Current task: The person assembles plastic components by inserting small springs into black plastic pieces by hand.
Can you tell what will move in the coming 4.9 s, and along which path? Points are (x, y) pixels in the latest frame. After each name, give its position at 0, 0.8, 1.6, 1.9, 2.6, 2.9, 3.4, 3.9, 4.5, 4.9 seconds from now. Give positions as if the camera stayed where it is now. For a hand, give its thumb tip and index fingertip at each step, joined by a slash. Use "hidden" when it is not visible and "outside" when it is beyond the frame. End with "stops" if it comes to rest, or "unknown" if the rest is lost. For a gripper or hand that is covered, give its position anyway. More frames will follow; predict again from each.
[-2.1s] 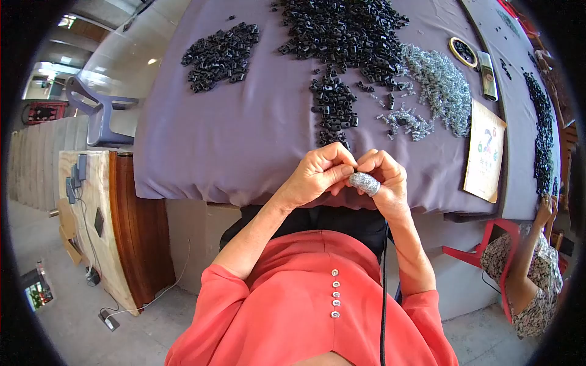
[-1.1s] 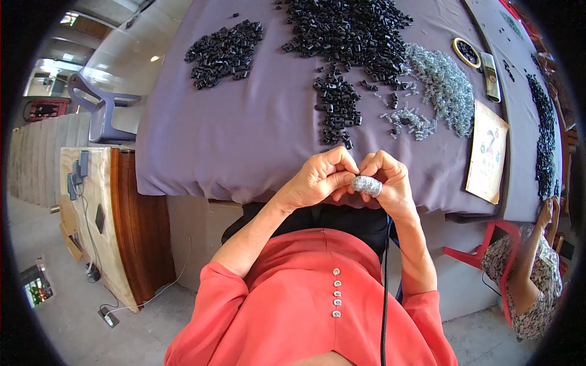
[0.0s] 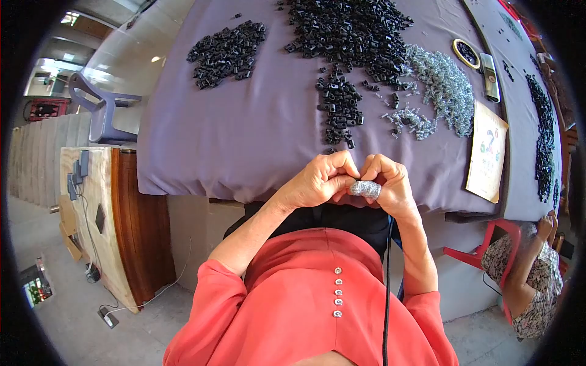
small black plastic piece: (358, 178) hidden (353, 168) (356, 165) (357, 171) (357, 175) (357, 178) hidden hidden hidden
left hand: (355, 181)/(353, 179) (355, 176)/(352, 176) (351, 164)/(351, 161) (351, 163)/(351, 160) (353, 171)/(354, 168) (354, 175)/(352, 174) (354, 181)/(353, 180) (355, 174)/(354, 173) (357, 173)/(351, 156) (357, 173)/(351, 156)
right hand: (352, 186)/(367, 184) (355, 178)/(367, 178) (353, 181)/(358, 171) (363, 171)/(363, 164) (358, 175)/(365, 175) (357, 177)/(366, 182) (352, 182)/(366, 184) (351, 175)/(365, 177) (351, 183)/(351, 168) (344, 184)/(354, 172)

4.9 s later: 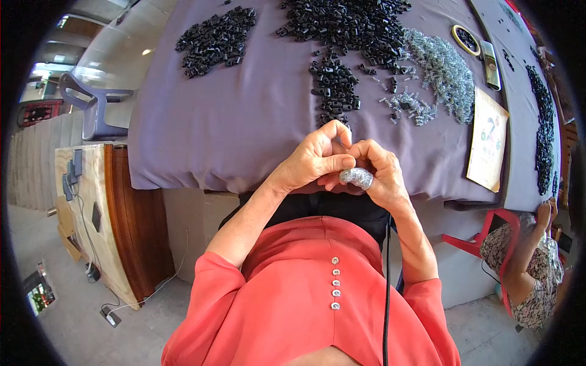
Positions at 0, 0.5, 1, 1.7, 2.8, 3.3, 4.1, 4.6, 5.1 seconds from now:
left hand: (354, 160)/(348, 143) (329, 167)/(336, 152) (214, 193)/(216, 192) (236, 204)/(236, 195) (341, 131)/(342, 113) (338, 131)/(339, 113) (337, 132)/(337, 116) (344, 134)/(355, 127) (361, 136)/(367, 131)
right hand: (342, 172)/(351, 159) (334, 179)/(338, 157) (334, 176)/(335, 164) (334, 177)/(333, 165) (398, 141)/(394, 124) (401, 138)/(398, 122) (396, 142)/(393, 126) (392, 147)/(391, 134) (385, 153)/(380, 136)

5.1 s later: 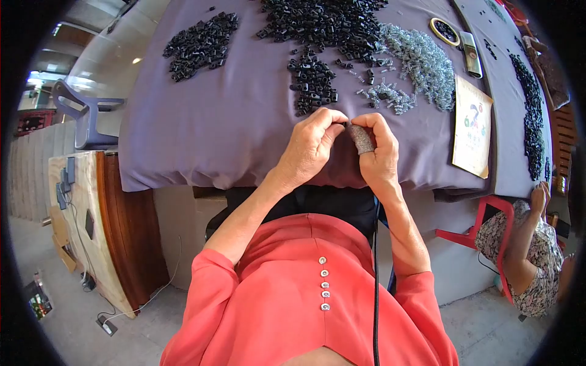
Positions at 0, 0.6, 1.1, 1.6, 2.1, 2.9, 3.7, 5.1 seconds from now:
small black plastic piece: (347, 124) (345, 128) (335, 125) (310, 60) (312, 61) (315, 63) (307, 56) (308, 62)
left hand: (338, 125)/(344, 119) (339, 127)/(347, 123) (329, 124)/(338, 120) (304, 58)/(315, 57) (304, 63)/(314, 61) (309, 62)/(316, 61) (299, 54)/(302, 54) (305, 62)/(305, 64)
right hand: (364, 141)/(357, 125) (359, 139)/(355, 126) (344, 142)/(341, 128) (346, 146)/(335, 130) (339, 124)/(325, 109) (355, 84)/(342, 72) (314, 52)/(308, 54) (307, 66)/(319, 67)

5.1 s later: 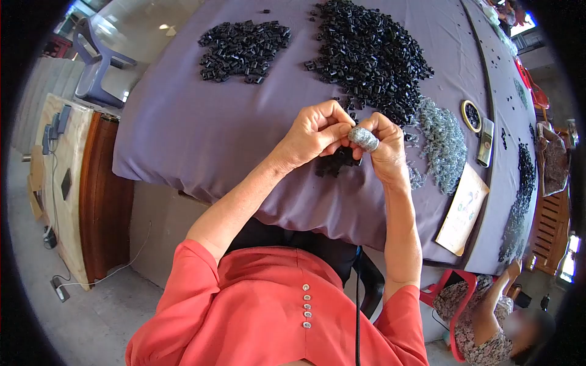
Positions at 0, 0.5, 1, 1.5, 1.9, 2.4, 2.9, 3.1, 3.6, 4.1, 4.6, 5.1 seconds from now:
left hand: (352, 126)/(350, 127) (353, 122)/(351, 125) (354, 129)/(352, 130) (353, 129)/(351, 131) (353, 121)/(354, 124) (349, 119)/(352, 115) (352, 129)/(353, 120) (354, 128)/(352, 120) (352, 124)/(352, 120) (353, 123)/(352, 120) (352, 127)/(354, 124) (351, 129)/(353, 129)
right hand: (352, 131)/(361, 134) (354, 124)/(364, 132) (355, 127)/(364, 135) (348, 131)/(359, 136) (355, 124)/(359, 127) (362, 126)/(359, 116) (365, 122)/(362, 114) (364, 122)/(361, 115) (361, 124)/(360, 117) (364, 123)/(363, 121) (361, 129)/(362, 125) (359, 137)/(361, 133)

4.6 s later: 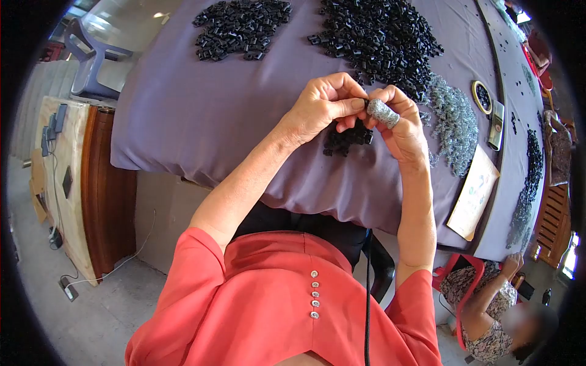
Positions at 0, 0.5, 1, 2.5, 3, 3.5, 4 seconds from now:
left hand: (363, 102)/(364, 99) (362, 104)/(363, 105) (363, 113)/(361, 111) (365, 106)/(362, 107) (364, 103)/(364, 105) (356, 91)/(355, 94) (359, 95)/(360, 94)
right hand: (373, 105)/(373, 100) (371, 113)/(373, 109) (362, 115)/(371, 114) (363, 107)/(371, 111) (363, 107)/(372, 107) (364, 111)/(361, 95) (373, 105)/(365, 94)

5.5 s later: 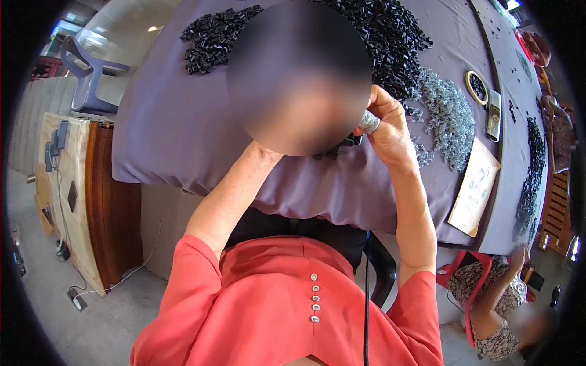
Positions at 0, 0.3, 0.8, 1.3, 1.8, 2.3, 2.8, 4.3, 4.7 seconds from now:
small black plastic piece: hidden hidden hidden hidden hidden hidden (347, 101) (325, 76) (325, 75)
left hand: (342, 102)/(344, 105) (345, 108)/(344, 108) (347, 112)/(342, 113) (350, 110)/(348, 112) (348, 116)/(345, 115) (347, 104)/(349, 104) (342, 96)/(345, 97) (317, 72)/(322, 71) (318, 71)/(322, 72)
right hand: (349, 109)/(356, 111) (349, 112)/(358, 114) (342, 114)/(355, 117) (349, 115)/(360, 115) (339, 120)/(353, 117) (345, 111)/(355, 110) (354, 107)/(350, 96) (379, 105)/(370, 90) (363, 92)/(356, 79)

